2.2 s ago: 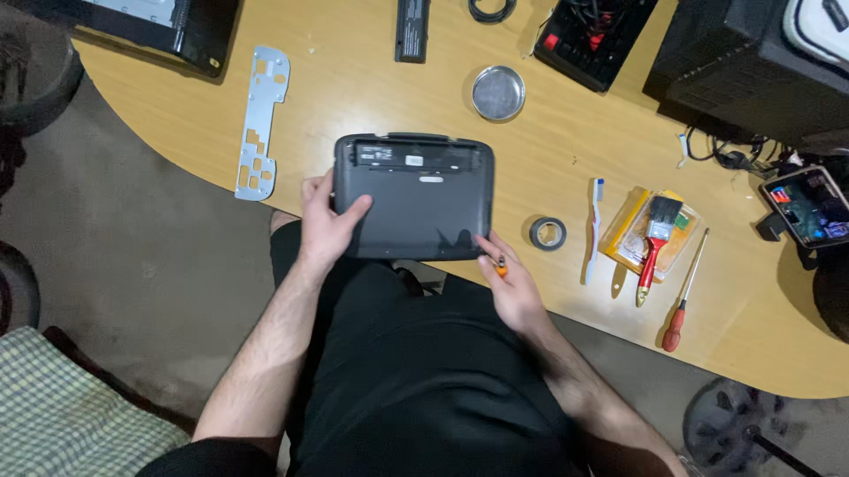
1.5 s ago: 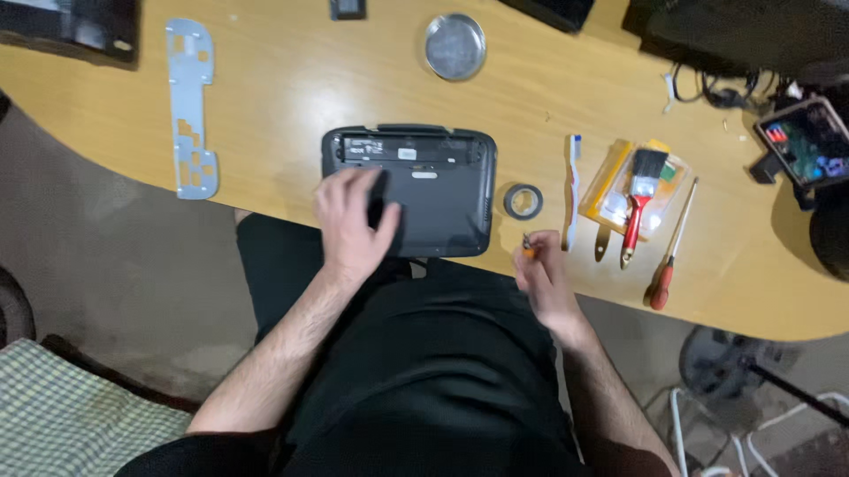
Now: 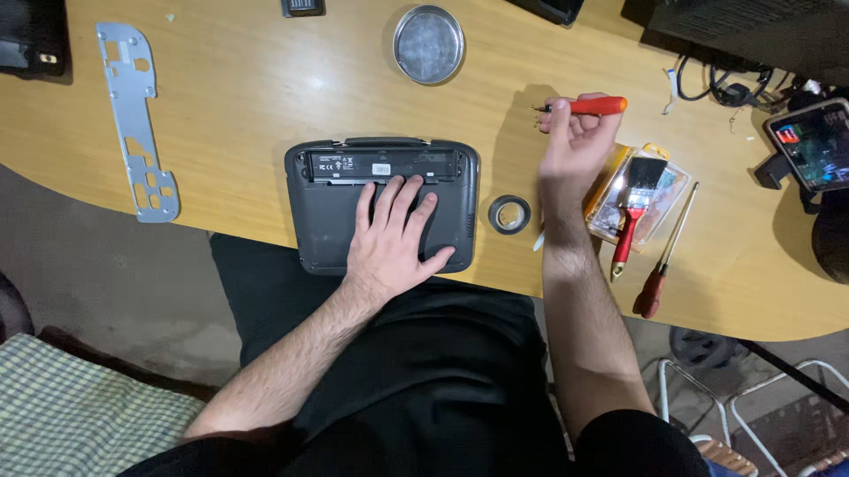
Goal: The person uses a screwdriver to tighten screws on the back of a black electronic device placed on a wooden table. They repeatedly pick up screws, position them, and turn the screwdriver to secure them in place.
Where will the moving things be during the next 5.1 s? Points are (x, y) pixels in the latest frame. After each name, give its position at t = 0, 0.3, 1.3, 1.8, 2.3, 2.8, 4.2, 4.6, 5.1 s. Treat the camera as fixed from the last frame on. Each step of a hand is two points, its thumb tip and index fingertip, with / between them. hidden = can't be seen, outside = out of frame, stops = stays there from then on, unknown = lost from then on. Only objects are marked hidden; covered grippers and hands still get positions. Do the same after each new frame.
orange-handled screwdriver: (586, 106) (585, 105) (446, 166) (446, 168) (441, 171) (444, 153) (418, 155) (405, 156) (379, 155)
tiny screw: (533, 107) (533, 104) (394, 192) (393, 191) (392, 191) (393, 168) hidden hidden hidden
left hand: (450, 245)/(434, 196) (452, 246)/(434, 196) (388, 199)/(383, 184) (385, 195)/(384, 191) (385, 195)/(382, 193) (387, 199)/(376, 183) (397, 196)/(380, 159) stops
right hand: (565, 103)/(584, 93) (560, 97)/(581, 91) (426, 160)/(440, 161) (427, 161)/(442, 162) (418, 169)/(438, 166) (425, 148)/(440, 142) (401, 150)/(421, 145) (396, 158)/(403, 148) (372, 154)/(392, 147)

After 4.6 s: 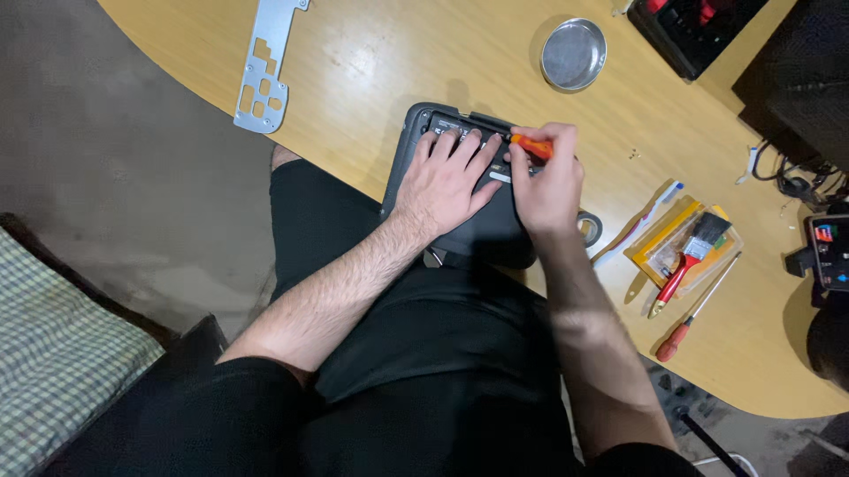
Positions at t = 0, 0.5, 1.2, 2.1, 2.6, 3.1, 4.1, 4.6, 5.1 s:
orange-handled screwdriver: (529, 144) (507, 135) (513, 136) (514, 139) (513, 138) (510, 136) (548, 178) (527, 151) (527, 146)
right hand: (516, 143)/(534, 136) (501, 133)/(522, 132) (512, 140)/(537, 138) (520, 147)/(535, 135) (523, 133)/(548, 141) (516, 140)/(537, 134) (542, 180)/(550, 167) (521, 153)/(527, 144) (523, 149)/(525, 141)

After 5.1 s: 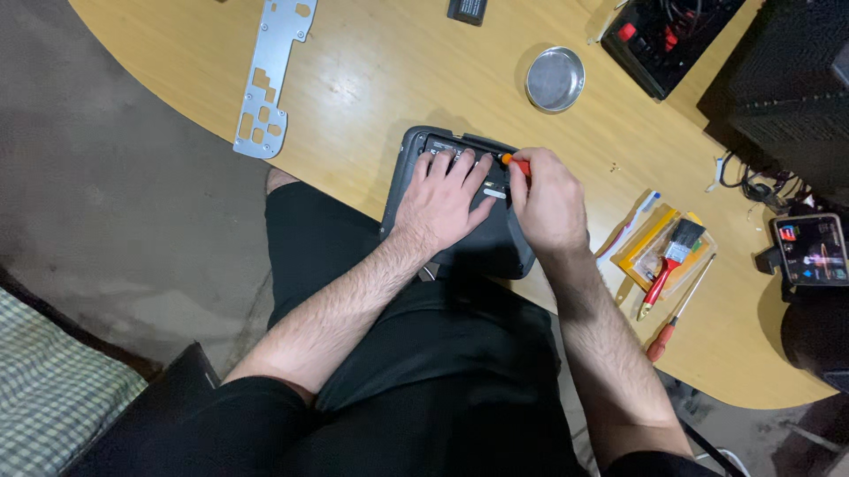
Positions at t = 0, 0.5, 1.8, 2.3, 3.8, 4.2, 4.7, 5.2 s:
orange-handled screwdriver: (517, 163) (509, 158) (505, 154) (503, 155) (499, 175) (494, 174) (491, 175) (497, 163)
left hand: (492, 197)/(488, 158) (493, 197)/(488, 158) (491, 199)/(487, 162) (492, 196)/(486, 161) (454, 166)/(451, 164) (454, 167)/(451, 166) (454, 164)/(451, 164) (452, 166)/(446, 156)
right hand: (513, 166)/(515, 158) (504, 165)/(509, 158) (494, 166)/(510, 145) (500, 160)/(505, 147) (497, 169)/(497, 167) (486, 172)/(489, 168) (483, 171)/(486, 168) (492, 159)/(496, 154)

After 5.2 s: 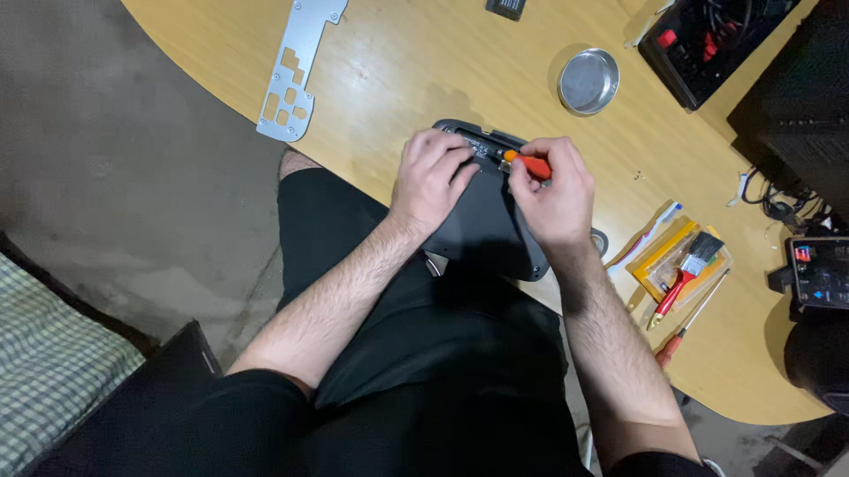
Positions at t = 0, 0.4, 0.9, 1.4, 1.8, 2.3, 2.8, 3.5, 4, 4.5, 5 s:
orange-handled screwdriver: (525, 163) (513, 156) (510, 152) (501, 147) (491, 138) (493, 143) (494, 139) stops
right hand: (521, 159)/(526, 154) (505, 155)/(509, 147) (503, 150)/(504, 142) (500, 154)/(496, 137) (486, 137)/(502, 138) (486, 154)/(510, 152) (498, 134)/(528, 147) (492, 142)/(517, 133) (489, 137)/(520, 142) (494, 146)/(517, 142) (490, 140)/(522, 142)

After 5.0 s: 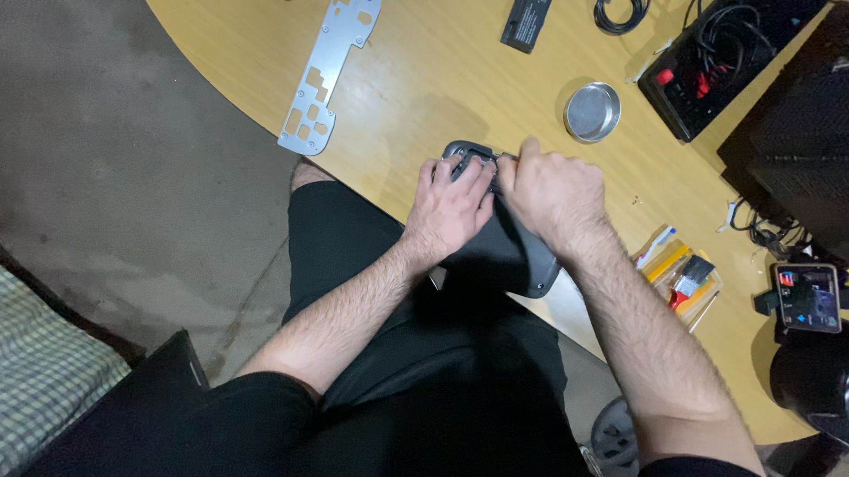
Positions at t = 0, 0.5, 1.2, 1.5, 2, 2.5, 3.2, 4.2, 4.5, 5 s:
orange-handled screwdriver: (505, 159) (506, 159) (527, 190) (619, 247) (668, 230) (669, 227) (670, 226) (673, 223) (614, 214) (586, 209)
tiny screw: hidden hidden hidden hidden hidden hidden (631, 206) (629, 204) (561, 207) (544, 208)
left hand: (490, 196)/(493, 165) (491, 196)/(492, 165) (488, 195)/(495, 163) (486, 195)/(494, 162) (520, 243)/(527, 203) (522, 242)/(530, 202) (522, 241)/(529, 202) (519, 240)/(529, 203) (557, 227)/(565, 199) (552, 212)/(553, 209)
right hand: (503, 162)/(532, 165) (508, 155)/(529, 159) (525, 192)/(533, 179) (615, 244)/(620, 236) (651, 217)/(672, 226) (656, 211)/(675, 223) (655, 210)/(672, 222) (656, 209)/(677, 218) (601, 206)/(618, 207) (572, 203)/(591, 201)

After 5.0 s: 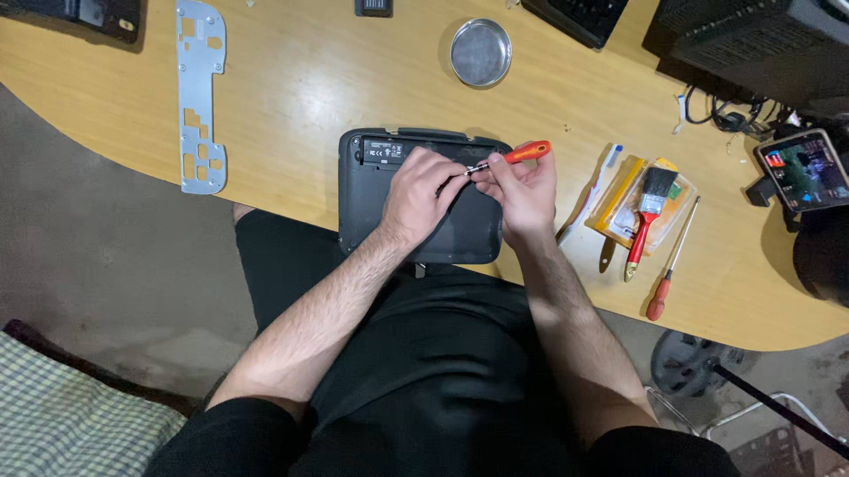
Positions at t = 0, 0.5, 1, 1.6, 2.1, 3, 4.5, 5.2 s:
orange-handled screwdriver: (515, 156) (515, 156) (515, 157) (516, 161) (513, 162) (522, 154) (478, 150) (484, 148)
tiny screw: (468, 170) (466, 170) (466, 173) (467, 172) (468, 172) (476, 153) hidden hidden
left hand: (466, 173)/(466, 170) (465, 175)/(464, 171) (463, 174)/(461, 174) (464, 174)/(461, 174) (465, 174)/(461, 173) (481, 192)/(467, 158) stops
right hand: (497, 155)/(519, 146) (495, 157)/(519, 145) (493, 159)/(517, 146) (491, 163)/(521, 149) (488, 163)/(516, 148) (504, 150)/(528, 141) (476, 153)/(484, 147) (484, 153)/(516, 156)

